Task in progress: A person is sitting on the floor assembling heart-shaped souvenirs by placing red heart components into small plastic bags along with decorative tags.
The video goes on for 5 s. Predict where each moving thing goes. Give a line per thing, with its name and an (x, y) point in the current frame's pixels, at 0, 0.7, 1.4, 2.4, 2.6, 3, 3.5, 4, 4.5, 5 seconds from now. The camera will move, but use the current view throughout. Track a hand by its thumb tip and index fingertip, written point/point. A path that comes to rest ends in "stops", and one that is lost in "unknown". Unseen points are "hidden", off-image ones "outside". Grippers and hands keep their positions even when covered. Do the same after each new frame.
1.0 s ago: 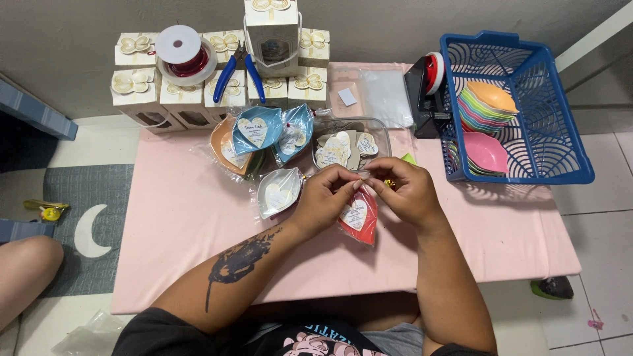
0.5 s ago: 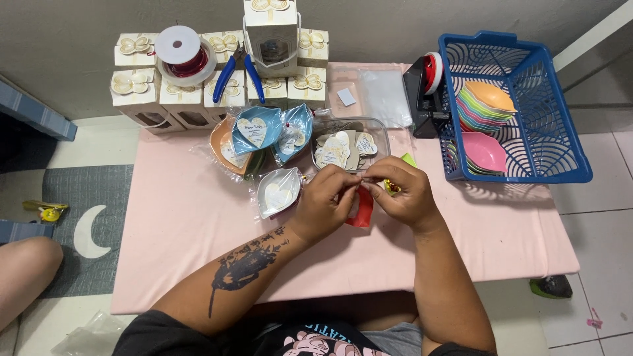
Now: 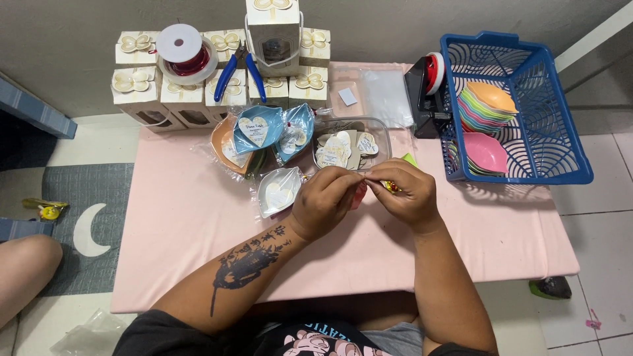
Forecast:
red leaf-shaped dish in clear bag with heart tag: (358, 196) (357, 205) (355, 214) (360, 207) (362, 200) (357, 200) (360, 192) (357, 196) (362, 197) (310, 189)
left hand: (356, 180)/(361, 179) (358, 176)/(361, 179) (361, 183)/(361, 177) (366, 188)/(363, 165) (369, 196)/(364, 169) (367, 193)/(364, 175) (367, 194)/(366, 176) (362, 191)/(361, 169) (374, 214)/(367, 173) (312, 212)/(309, 185)
right hand: (366, 178)/(366, 178) (366, 176)/(367, 178) (370, 180)/(371, 182) (370, 178)/(373, 178) (380, 175)/(384, 178) (380, 173)/(382, 185) (385, 168)/(388, 188) (383, 169)/(384, 186) (383, 169)/(387, 186) (391, 171)/(387, 158)

